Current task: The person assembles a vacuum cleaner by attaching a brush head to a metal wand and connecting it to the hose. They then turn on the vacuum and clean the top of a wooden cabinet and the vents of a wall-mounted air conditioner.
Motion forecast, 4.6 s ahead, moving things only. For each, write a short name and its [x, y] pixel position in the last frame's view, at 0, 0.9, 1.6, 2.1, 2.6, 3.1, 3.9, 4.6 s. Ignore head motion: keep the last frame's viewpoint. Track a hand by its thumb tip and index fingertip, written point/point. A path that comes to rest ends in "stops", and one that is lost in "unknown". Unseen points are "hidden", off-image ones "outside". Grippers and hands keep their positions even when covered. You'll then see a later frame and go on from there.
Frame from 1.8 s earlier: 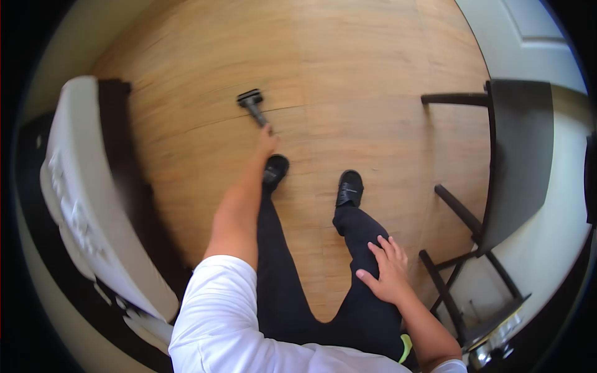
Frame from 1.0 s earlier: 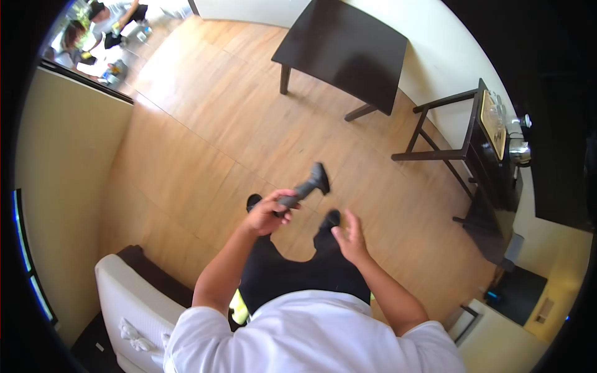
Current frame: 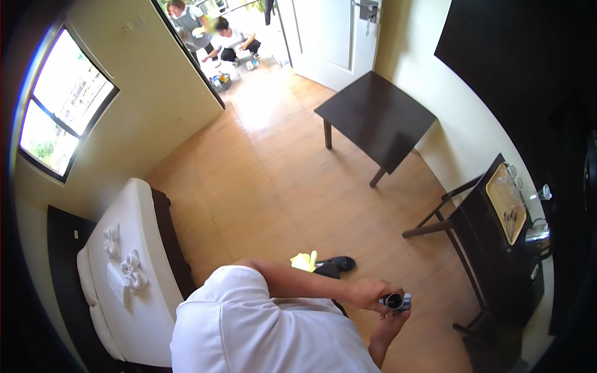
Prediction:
dark grey vacuum brush head: [397, 303] outside hidden hidden hidden hidden hidden hidden
left hand: [385, 314]/[401, 298] outside unknown
right hand: [407, 311]/[409, 300] outside unknown

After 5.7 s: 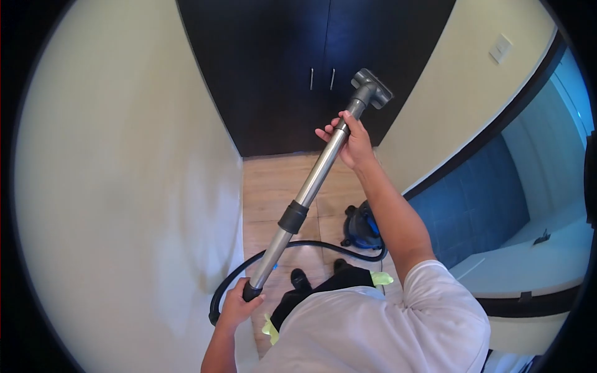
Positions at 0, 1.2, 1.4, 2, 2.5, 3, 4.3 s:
dark grey vacuum brush head: [368, 91] [345, 125] [350, 123] [368, 110] [555, 52] hidden hidden
metal vacuum wand with black hose: [303, 200] [295, 200] [301, 196] [316, 183] [470, 140] hidden hidden
left hand: [266, 298]/[253, 282] [268, 294]/[256, 284] [274, 290]/[261, 280] [284, 282]/[271, 270] [377, 335]/[344, 316] unknown
right hand: [347, 111]/[343, 115] [400, 242]/[400, 226] [399, 244]/[400, 228] [400, 241]/[399, 228] [465, 260]/[442, 214] unknown

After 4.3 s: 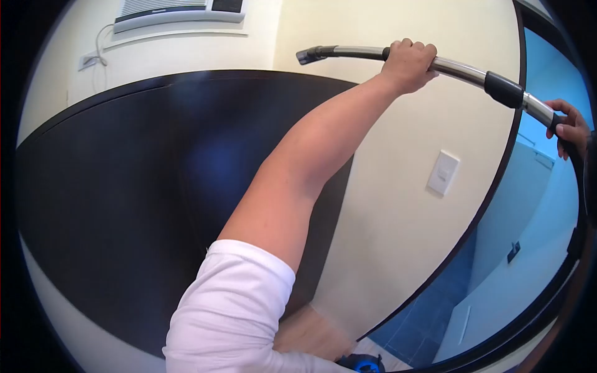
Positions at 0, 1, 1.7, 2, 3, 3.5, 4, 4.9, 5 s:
dark grey vacuum brush head: [312, 55] [352, 76] [378, 82] [373, 82] [357, 80] [331, 80] [334, 80] [338, 81] [340, 81]
metal vacuum wand with black hose: [448, 67] [414, 49] [412, 45] [406, 44] [401, 43] [409, 47] [395, 49] [373, 53] [372, 54]
left hand: [435, 73]/[431, 58] [438, 56]/[435, 38] [395, 115]/[389, 79] [397, 152]/[373, 105] [364, 143]/[340, 101] [256, 114]/[234, 95] unknown
right hand: [555, 125]/[546, 104] [507, 18]/[504, 19] [469, 18]/[467, 18] [456, 15]/[457, 15] [452, 14]/[449, 15] [470, 27]/[460, 25] unknown

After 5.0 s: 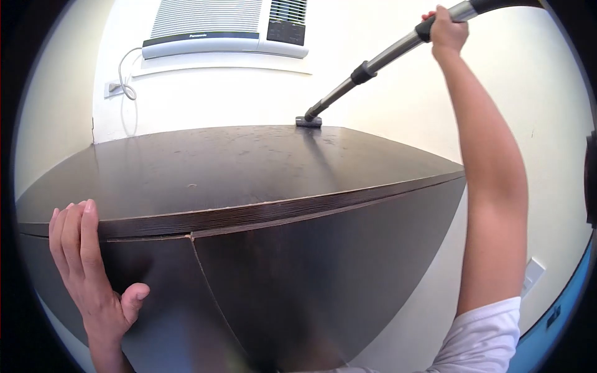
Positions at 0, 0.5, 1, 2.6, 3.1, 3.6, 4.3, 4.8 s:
dark grey vacuum brush head: [309, 119] [319, 123] [364, 139] [277, 124] [225, 119] [214, 115] [235, 114] [295, 113]
metal vacuum wand with black hose: [382, 60] [441, 47] [538, 88] [430, 34] [330, 51] [278, 61] [294, 68] [321, 81]
left hand: [143, 282]/[89, 209] [130, 235]/[96, 183] [126, 218]/[100, 180] [104, 208]/[84, 167] [113, 210]/[85, 168] [146, 213]/[103, 158] [280, 189]/[215, 144] [393, 171]/[371, 147]

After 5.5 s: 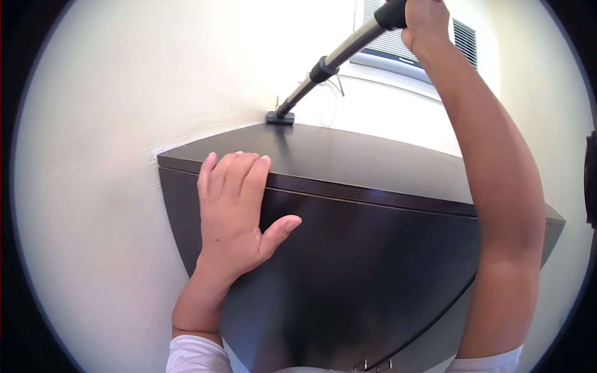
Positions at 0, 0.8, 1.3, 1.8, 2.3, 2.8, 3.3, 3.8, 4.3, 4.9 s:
dark grey vacuum brush head: [281, 116] [396, 113] [369, 126] [372, 129] [345, 118] [307, 115] [298, 111] [328, 112] [312, 111] [321, 109]
metal vacuum wand with black hose: [338, 57] [506, 29] [460, 10] [445, 43] [394, 68] [366, 61] [334, 65] [387, 68] [398, 70] [391, 74]
left hand: [301, 217]/[262, 163] [492, 62]/[460, 41] [487, 44]/[447, 26] [432, 103]/[391, 65] [402, 188]/[364, 168] [169, 171]/[159, 154] [123, 151]/[124, 142] [137, 146]/[137, 138] [226, 148]/[209, 136] [256, 151]/[226, 136]

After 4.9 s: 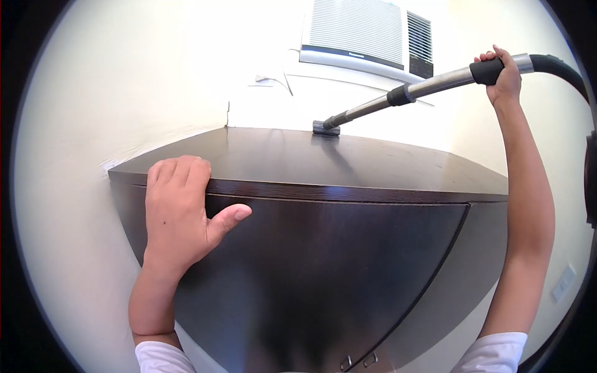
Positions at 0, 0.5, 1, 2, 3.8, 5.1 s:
dark grey vacuum brush head: [327, 127] [274, 123] [301, 123] [325, 140] hidden hidden
metal vacuum wand with black hose: [420, 90] [357, 75] [385, 71] [496, 84] hidden hidden
left hand: [250, 209]/[201, 177] [241, 206]/[197, 173] [243, 206]/[194, 169] [239, 213]/[191, 152] unknown
right hand: [489, 44]/[489, 49] [447, 19]/[441, 25] [467, 10]/[462, 14] unknown

